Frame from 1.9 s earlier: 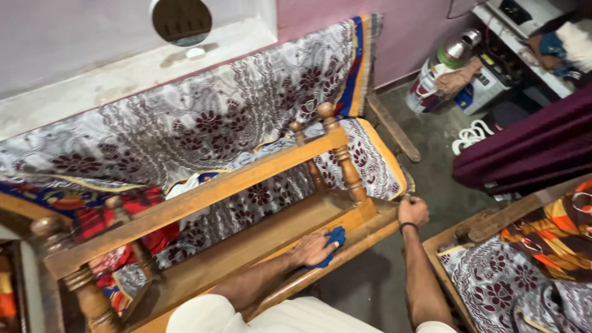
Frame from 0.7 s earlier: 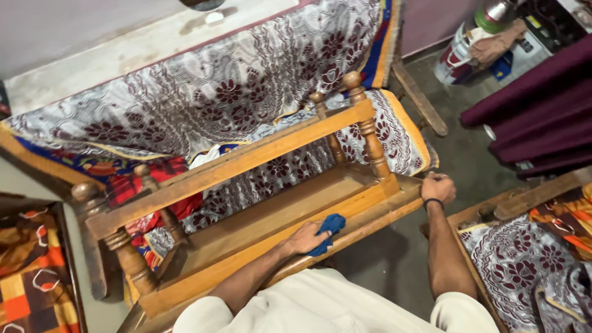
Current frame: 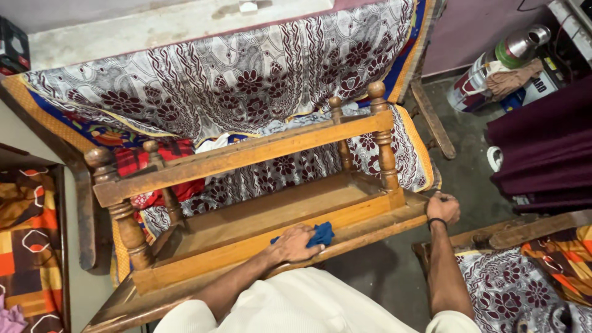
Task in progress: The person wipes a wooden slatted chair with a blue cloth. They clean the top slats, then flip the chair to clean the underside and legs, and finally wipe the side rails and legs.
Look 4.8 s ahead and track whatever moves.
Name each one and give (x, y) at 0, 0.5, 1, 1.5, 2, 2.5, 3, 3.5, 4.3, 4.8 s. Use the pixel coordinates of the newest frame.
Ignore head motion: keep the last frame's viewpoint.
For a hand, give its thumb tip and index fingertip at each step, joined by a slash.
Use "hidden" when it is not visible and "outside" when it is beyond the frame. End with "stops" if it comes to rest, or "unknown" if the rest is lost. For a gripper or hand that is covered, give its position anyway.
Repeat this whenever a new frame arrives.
blue cloth: (317, 236) (337, 231) (406, 212) (381, 217) (330, 238) (306, 209) (327, 214) (376, 200) (377, 201) (325, 220)
left hand: (321, 249)/(313, 237) (341, 238)/(335, 232) (408, 221)/(410, 204) (377, 225)/(369, 220) (326, 246)/(319, 243) (306, 221)/(303, 215) (329, 233)/(341, 220) (383, 217)/(387, 197) (375, 220)/(384, 207) (320, 236)/(328, 217)

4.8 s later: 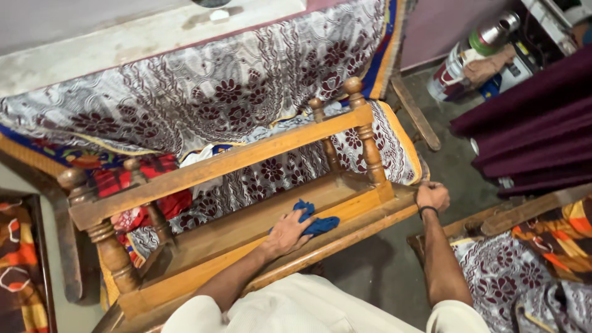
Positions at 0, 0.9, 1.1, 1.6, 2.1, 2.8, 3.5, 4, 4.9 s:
blue cloth: (313, 220) (296, 226) (315, 220) (361, 200) (396, 189) (320, 225) (312, 225) (328, 214) (390, 194)
left hand: (309, 237)/(315, 217) (300, 238)/(297, 218) (319, 233)/(317, 214) (361, 213)/(370, 198) (408, 201)/(401, 190) (325, 244)/(312, 236) (306, 245)/(312, 226) (330, 233)/(345, 218) (392, 204)/(398, 199)

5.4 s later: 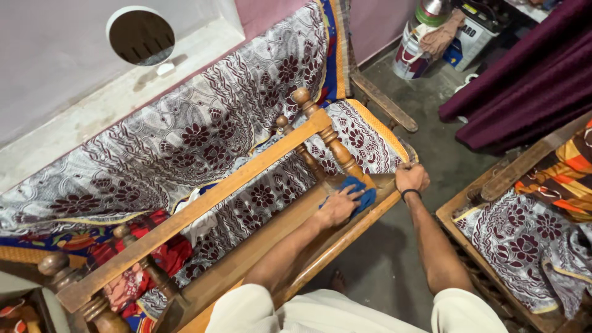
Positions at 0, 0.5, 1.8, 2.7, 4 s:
blue cloth: (356, 194) (305, 239) (321, 215) (383, 176) (333, 236)
left hand: (350, 211)/(360, 207) (298, 258)/(311, 246) (327, 229)/(337, 222) (384, 169)/(383, 166) (333, 252)/(334, 237)
right hand: (402, 165)/(404, 165) (400, 166)/(404, 166) (404, 164)/(408, 165) (410, 160)/(411, 165) (406, 157)/(397, 178)

